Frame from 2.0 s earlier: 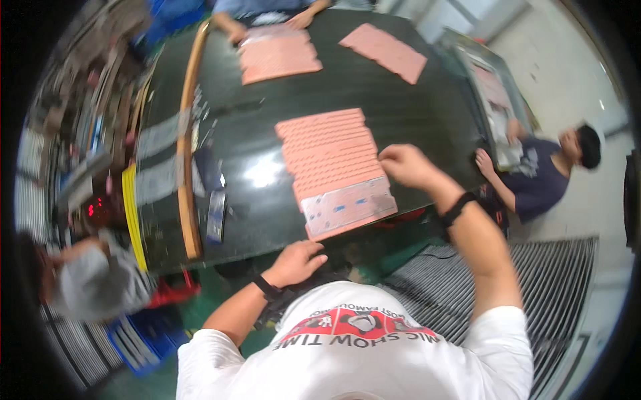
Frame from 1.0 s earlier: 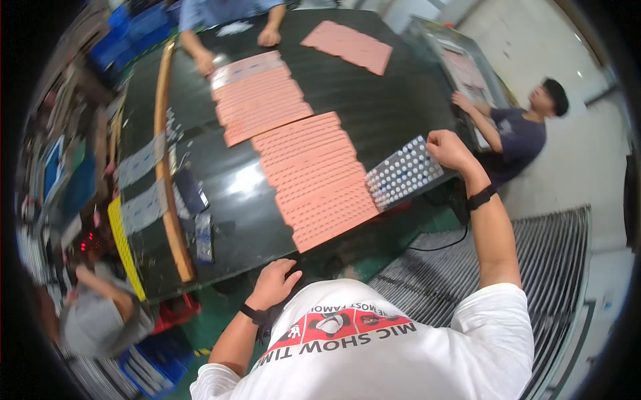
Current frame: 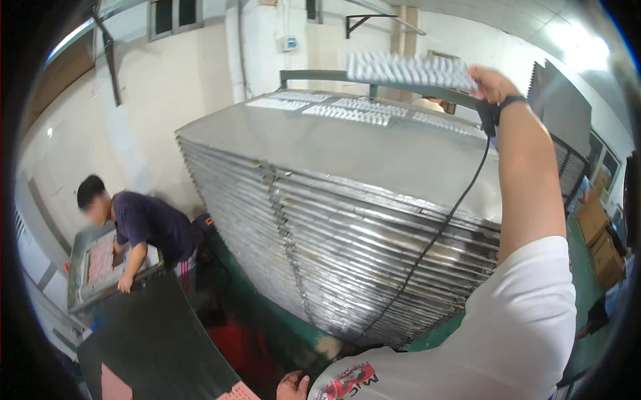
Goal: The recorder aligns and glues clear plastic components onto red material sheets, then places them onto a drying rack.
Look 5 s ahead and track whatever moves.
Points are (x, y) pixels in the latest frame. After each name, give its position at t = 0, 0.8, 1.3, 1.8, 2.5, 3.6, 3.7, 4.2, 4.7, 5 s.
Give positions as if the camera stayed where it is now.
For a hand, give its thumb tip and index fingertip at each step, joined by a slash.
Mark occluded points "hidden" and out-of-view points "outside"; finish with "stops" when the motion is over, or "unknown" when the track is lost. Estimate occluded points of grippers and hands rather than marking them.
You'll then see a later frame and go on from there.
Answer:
pink perforated tray: (238, 393) (238, 393) (238, 393) outside outside stops
clear plastic sheet with blue marks: (411, 72) (448, 134) (448, 134) hidden hidden hidden hidden hidden hidden hidden
left hand: (303, 378)/(300, 374) (311, 367)/(310, 364) outside/(288, 398) outside outside outside outside outside outside outside
right hand: (465, 68)/(464, 73) (476, 75)/(479, 75) (104, 306)/(101, 301) outside outside outside outside unknown

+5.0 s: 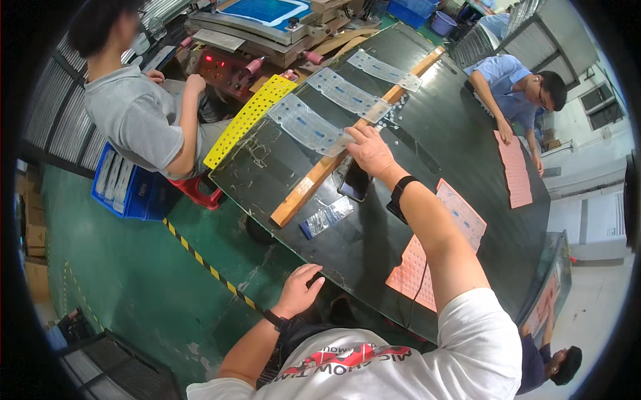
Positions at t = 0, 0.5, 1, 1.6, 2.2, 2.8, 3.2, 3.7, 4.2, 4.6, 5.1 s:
clear plastic sheet with blue marks: (309, 125) (454, 196) (437, 249) (431, 243) (431, 242) (432, 242) (439, 243) stops
clear plastic sheet with blue marks: (348, 95) (348, 95) (348, 95) (348, 95) (348, 95) (348, 95) (348, 95) (348, 95) (345, 137) (444, 243) (420, 279)
left hand: (322, 280)/(320, 268) (365, 198)/(364, 192) (403, 228)/(399, 226) (404, 254)/(401, 224) (405, 250)/(401, 220) (403, 253)/(404, 223) (405, 253)/(406, 223) (347, 251)/(341, 248) (350, 250)/(345, 241) (375, 222)/(379, 228) (386, 263)/(384, 262)
right hand: (352, 152)/(350, 149) (513, 219)/(514, 220) (459, 271)/(456, 272) (450, 265)/(450, 267) (451, 263)/(451, 265) (452, 265)/(453, 270) (459, 253)/(463, 253) (367, 155)/(371, 146) (388, 152)/(388, 150) (495, 264)/(491, 265) (442, 296)/(440, 296)

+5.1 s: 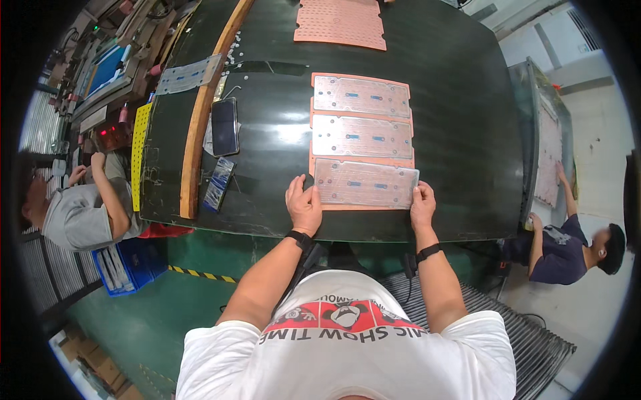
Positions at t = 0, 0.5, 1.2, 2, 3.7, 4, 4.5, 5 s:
pink perforated tray: (363, 141) (363, 141) (363, 141) (363, 141) (359, 141) (359, 143) (370, 166) (380, 165)
clear plastic sheet with blue marks: (362, 96) (362, 96) (362, 96) (362, 96) (362, 96) (362, 96) (370, 122) (372, 129)
clear plastic sheet with blue marks: (362, 137) (362, 137) (362, 137) (362, 137) (358, 142) (358, 143) (379, 165) (379, 165)
clear plastic sheet with blue marks: (366, 185) (361, 182) (360, 183) (357, 186) (379, 209) stops
left hand: (316, 189)/(316, 189) (334, 206)/(317, 182) (329, 210)/(310, 184) (402, 201)/(393, 167) (373, 157)/(354, 126) (337, 146)/(310, 118) (358, 148)/(334, 118) (387, 142)/(372, 110)
right hand: (414, 188)/(414, 188) (407, 185)/(409, 185) (403, 188)/(407, 182) (401, 202)/(404, 186) (373, 151)/(395, 129) (373, 140)/(393, 121) (380, 130)/(400, 111) (390, 139)/(409, 117)

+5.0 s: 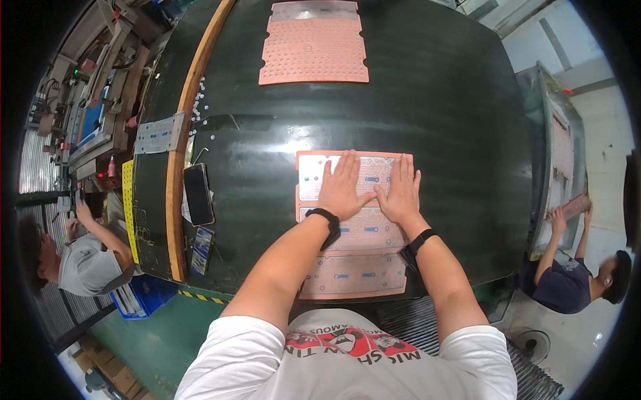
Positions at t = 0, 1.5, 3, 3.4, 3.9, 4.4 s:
clear plastic sheet with blue marks: (355, 179) (364, 166) (579, 338) hidden outside outside
left hand: (372, 192)/(354, 156) (280, 252)/(260, 229) (256, 226)/(242, 214) (296, 209)/(287, 196) (331, 207)/(327, 192) (334, 203)/(334, 182)
right hand: (377, 187)/(398, 159) (306, 161)/(320, 157) unknown

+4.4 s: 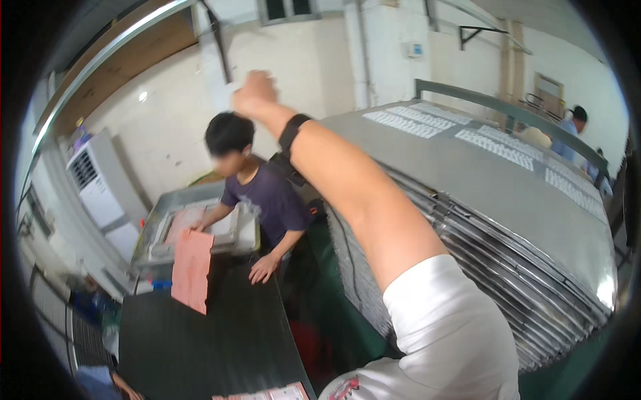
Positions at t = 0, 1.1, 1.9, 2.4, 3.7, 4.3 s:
clear plastic sheet with blue marks: hidden outside (219, 336) (424, 104) (538, 192) (538, 192)
right hand: (243, 94)/(258, 83) outside (211, 305)/(210, 301) (466, 70)/(467, 76) (471, 77)/(470, 80) outside

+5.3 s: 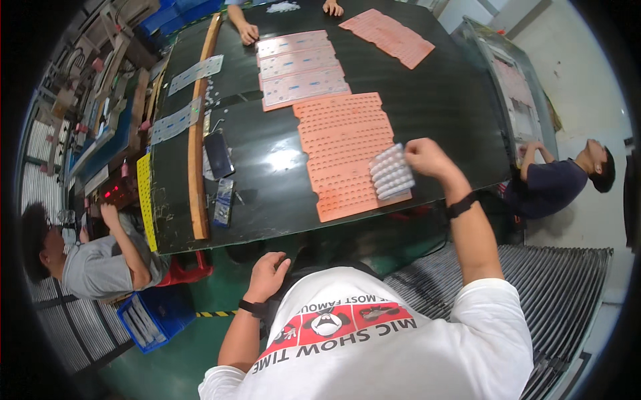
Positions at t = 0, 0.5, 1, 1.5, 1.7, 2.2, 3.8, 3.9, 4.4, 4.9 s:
clear plastic sheet with blue marks: (392, 172) (496, 150) (568, 357) hidden outside hidden outside outside outside hidden
left hand: (289, 259)/(285, 253) (321, 234)/(320, 229) (360, 269)/(363, 264) (364, 283)/(367, 279) (366, 287)/(365, 283) (385, 316)/(390, 310) (373, 347)/(377, 342) (373, 341)/(377, 336) (362, 282)/(367, 279) (311, 226)/(314, 216)
right hand: (406, 156)/(407, 158) (524, 147)/(526, 148) unknown

